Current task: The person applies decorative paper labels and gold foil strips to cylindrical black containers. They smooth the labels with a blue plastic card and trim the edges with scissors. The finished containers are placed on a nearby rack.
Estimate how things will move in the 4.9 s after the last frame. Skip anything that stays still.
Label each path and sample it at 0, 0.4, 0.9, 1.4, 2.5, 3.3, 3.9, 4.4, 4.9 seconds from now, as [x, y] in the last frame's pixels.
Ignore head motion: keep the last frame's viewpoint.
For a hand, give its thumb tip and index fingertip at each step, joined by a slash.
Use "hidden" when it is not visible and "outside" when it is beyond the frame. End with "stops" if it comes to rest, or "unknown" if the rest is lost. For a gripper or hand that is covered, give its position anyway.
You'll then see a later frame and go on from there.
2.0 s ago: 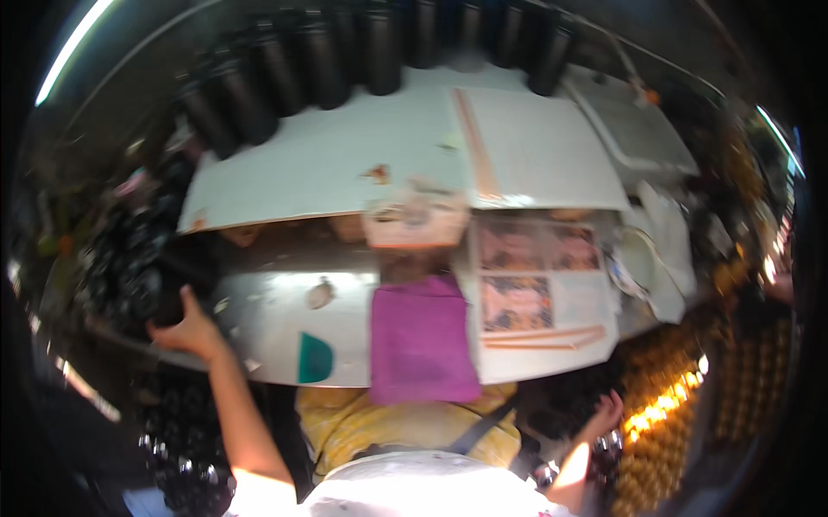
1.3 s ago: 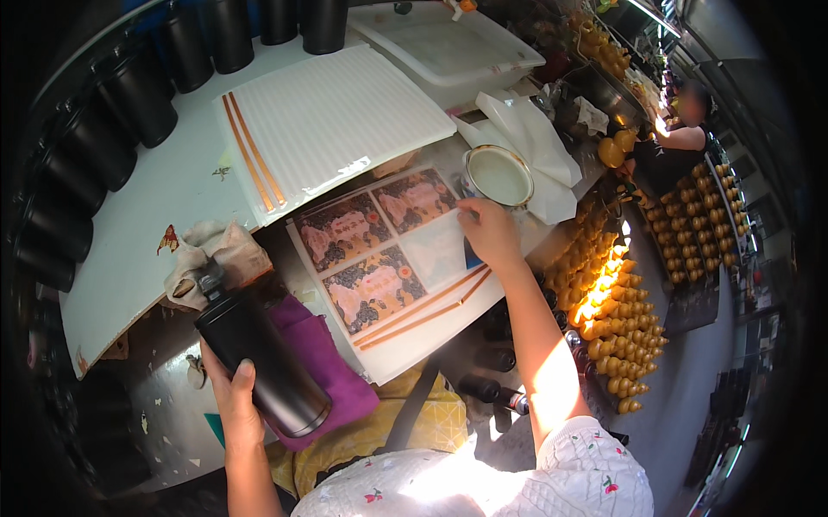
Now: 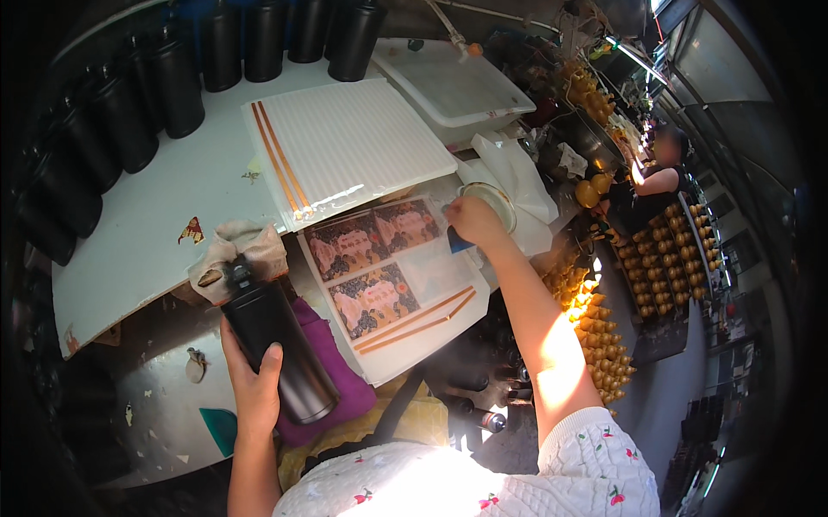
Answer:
black and gold decorative label: [408, 224] [408, 224] [410, 219] [452, 233] [449, 262] [340, 454] [286, 360] [279, 357] [275, 348]
blue plastic scraper card: [458, 240] [432, 238] [437, 223] [484, 254] [480, 289] [444, 372] [350, 346] [323, 343] [320, 335]
left hand: [275, 344]/[232, 307] [286, 340]/[237, 303] [290, 338]/[240, 300] [347, 426]/[263, 352] [323, 390]/[247, 342] [351, 416]/[272, 341] [253, 338]/[247, 335] [228, 330]/[229, 331] [221, 318]/[226, 318]
right hand: [451, 215]/[453, 217] [427, 214]/[447, 205] [437, 204]/[443, 200] [482, 203]/[480, 197] [478, 256]/[484, 241] [398, 362]/[368, 327] [298, 305]/[296, 288] [288, 283]/[291, 275] [284, 273]/[284, 259]

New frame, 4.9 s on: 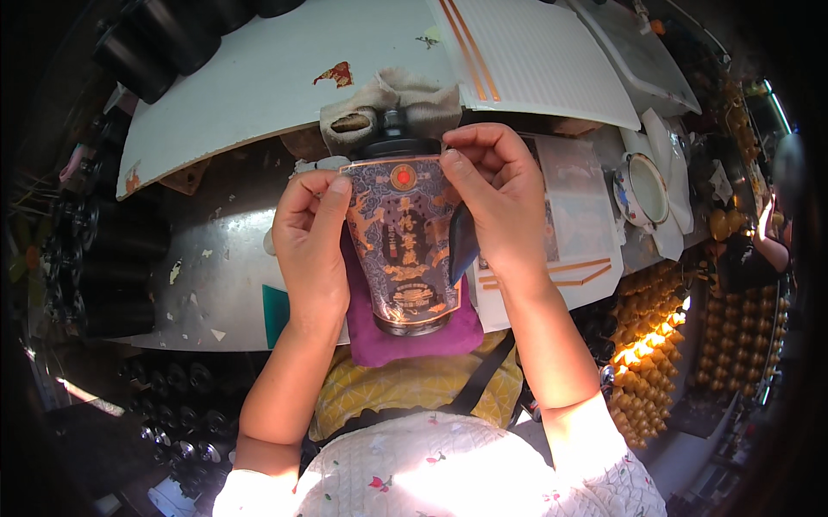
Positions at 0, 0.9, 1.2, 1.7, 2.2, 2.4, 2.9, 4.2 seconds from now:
blue plastic scraper card: [462, 244] [486, 332] [484, 332] [484, 334] [478, 283] [470, 256] [461, 254] [468, 253]
left hand: [338, 185]/[345, 188] [376, 294]/[357, 296] [371, 298]/[357, 297] [375, 303]/[360, 296] [369, 218]/[347, 191] [387, 193]/[354, 160] [389, 184]/[365, 162] [353, 201]/[356, 183]
right hand: [447, 153]/[450, 138] [448, 273]/[463, 267] [448, 272]/[462, 270] [452, 271]/[460, 266] [451, 208]/[453, 208] [444, 180]/[449, 182] [444, 175]/[449, 177] [452, 176]/[458, 178]

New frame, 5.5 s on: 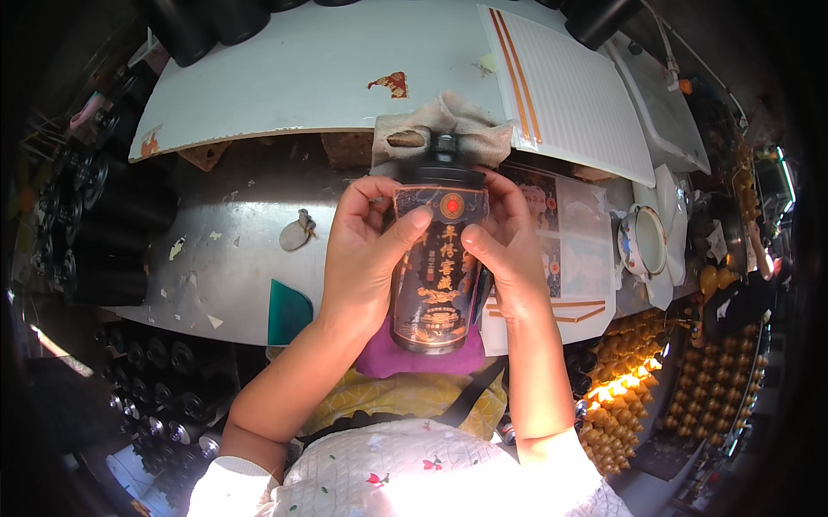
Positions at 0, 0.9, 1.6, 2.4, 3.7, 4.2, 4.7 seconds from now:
blue plastic scraper card: [483, 290] [491, 280] [484, 294] [494, 311] [494, 318] hidden hidden
left hand: [424, 213]/[399, 190] [411, 196]/[400, 171] [434, 284]/[403, 196] [440, 365]/[381, 217] [413, 323]/[381, 220] [437, 312]/[396, 186] [451, 291]/[432, 190]
right hand: [457, 228]/[477, 172] [479, 203]/[476, 174] [445, 313]/[486, 211] [453, 311]/[500, 205] [452, 321]/[487, 214] [441, 317]/[479, 200] [438, 321]/[471, 211]

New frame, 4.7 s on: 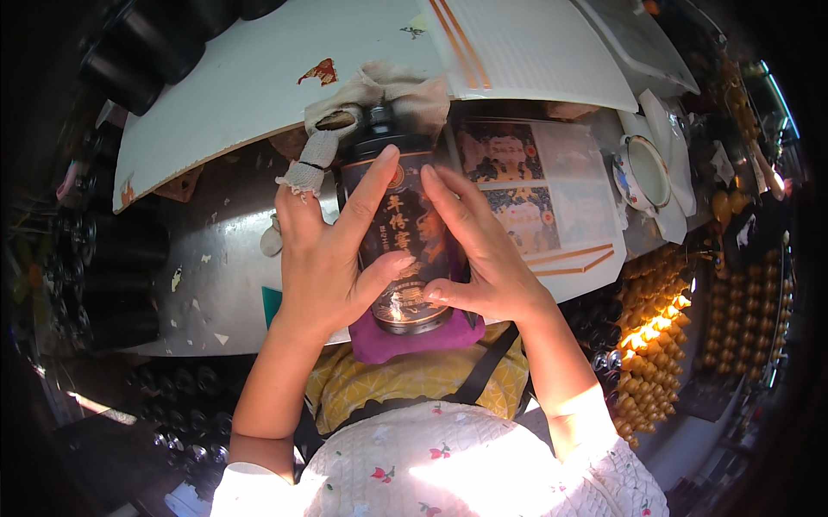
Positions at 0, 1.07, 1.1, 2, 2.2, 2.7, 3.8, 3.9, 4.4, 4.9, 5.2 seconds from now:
black cylindrical bottle: [400, 233] [392, 230] [391, 229] [376, 233] [386, 230] [401, 227] [413, 226] [407, 227] [396, 228] stops
black and gold decorative label: [404, 237] [393, 233] [392, 232] [367, 241] [381, 237] [415, 238] [432, 224] [424, 227] [410, 234] stops
blue plastic scraper card: hidden [386, 249] [396, 294] [430, 311] [463, 253] [416, 151] [368, 316] [384, 346] [474, 187] [475, 176] [404, 154]
left hand: [421, 263]/[381, 164] [429, 319]/[343, 233] [427, 319]/[342, 233] [397, 314]/[334, 226] [396, 312]/[333, 225] [407, 325]/[315, 251] [418, 323]/[309, 249] [423, 320]/[298, 252] [458, 341]/[427, 222] [428, 283]/[347, 157] [431, 337]/[322, 217]
right hand: [421, 297]/[424, 175] [420, 274]/[414, 270] [422, 320]/[420, 321] [449, 337]/[455, 330] [443, 269]/[453, 248] [417, 166]/[422, 129] [389, 332]/[375, 330] [397, 353]/[378, 337] [482, 201]/[499, 161] [473, 183]/[489, 148] [404, 183]/[400, 159]

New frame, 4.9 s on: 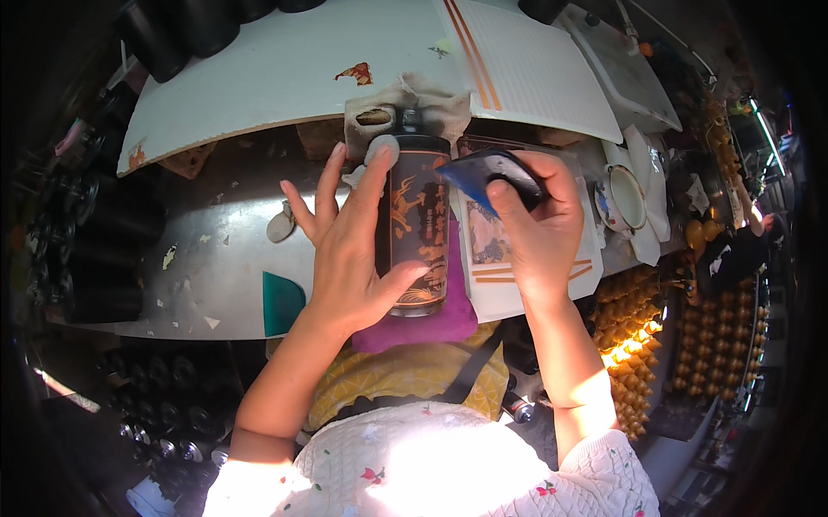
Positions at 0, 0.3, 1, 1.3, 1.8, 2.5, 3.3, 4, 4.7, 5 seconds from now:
black cylindrical bottle: [413, 222] [410, 222] [395, 222] [385, 221] [376, 221] [372, 219] [403, 222] [414, 221] stops
black and gold decorative label: [420, 230] [419, 230] [398, 230] [385, 227] [376, 227] [372, 225] [404, 228] [416, 234] stops
blue plastic scraper card: [489, 180] [436, 153] [414, 359] [552, 327] [557, 334] [563, 340] [587, 341] [546, 206] [551, 217] [555, 216]
gold foil strip: [515, 279] [515, 279] [515, 279] [515, 279] [523, 286] [536, 279] [560, 277] [449, 137] [436, 151] [436, 152]
left hand: [444, 267]/[380, 151] [433, 325]/[348, 202] [404, 306]/[354, 214] [397, 306]/[357, 222] [380, 302]/[351, 228] [383, 303]/[345, 231] [414, 319]/[352, 218] [352, 162]/[346, 182] [365, 166]/[357, 174] [365, 166]/[360, 173]
right hand: [488, 185]/[503, 159] [431, 179]/[434, 156] [441, 357]/[442, 345] [552, 298]/[549, 298] [577, 277]/[587, 280] [595, 290]/[590, 295] [610, 279]/[612, 283] [556, 140]/[564, 134] [561, 163]/[570, 158] [568, 161]/[572, 156]

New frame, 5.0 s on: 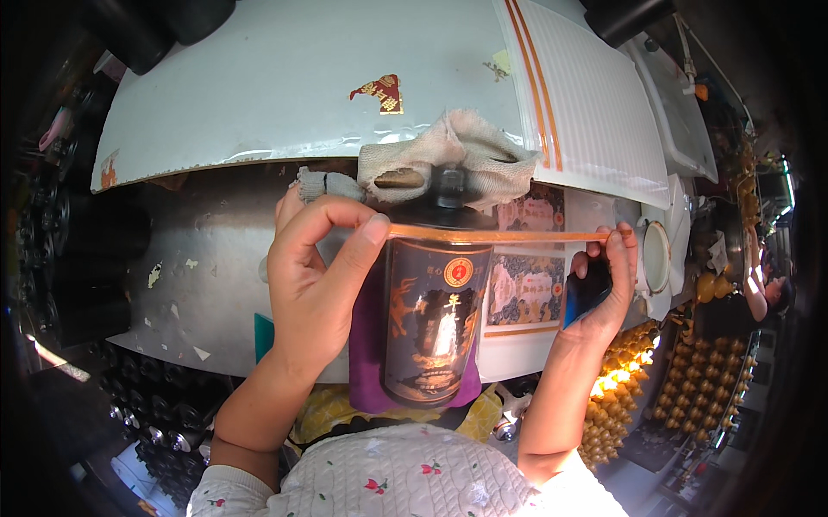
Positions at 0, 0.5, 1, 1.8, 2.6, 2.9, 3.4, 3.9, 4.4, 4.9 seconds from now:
black cylindrical bottle: [433, 300] [433, 300] [437, 294] [404, 293] [404, 299] [408, 299] [404, 301] [413, 302] [425, 306] [428, 305]
black and gold decorative label: [435, 319] [435, 319] [438, 311] [402, 307] hidden hidden hidden hidden hidden hidden
blue plastic scraper card: [586, 290] [582, 286] [583, 290] [558, 302] [531, 309] [520, 309] [490, 319] [519, 326] [529, 328] [552, 373]
gold foil strip: [479, 237] [483, 237] [489, 237] [466, 240] [443, 236] [419, 235] [427, 235] [436, 237] [448, 234] [461, 256]
left hand: [380, 230]/[373, 235] [371, 223]/[367, 231] [466, 365]/[461, 288] [436, 400]/[450, 360] [428, 357]/[345, 238] [428, 351]/[347, 217] [432, 343]/[345, 212] [437, 341]/[361, 216] [446, 340]/[376, 215] [451, 340]/[383, 213]
right hand: [615, 234]/[619, 222] [612, 230]/[614, 221] [613, 230]/[614, 221] [588, 241]/[586, 234] [539, 237]/[559, 229] [524, 233]/[528, 218] [473, 252]/[480, 225] [498, 251]/[502, 242] [523, 254]/[522, 244] [550, 296]/[554, 292]

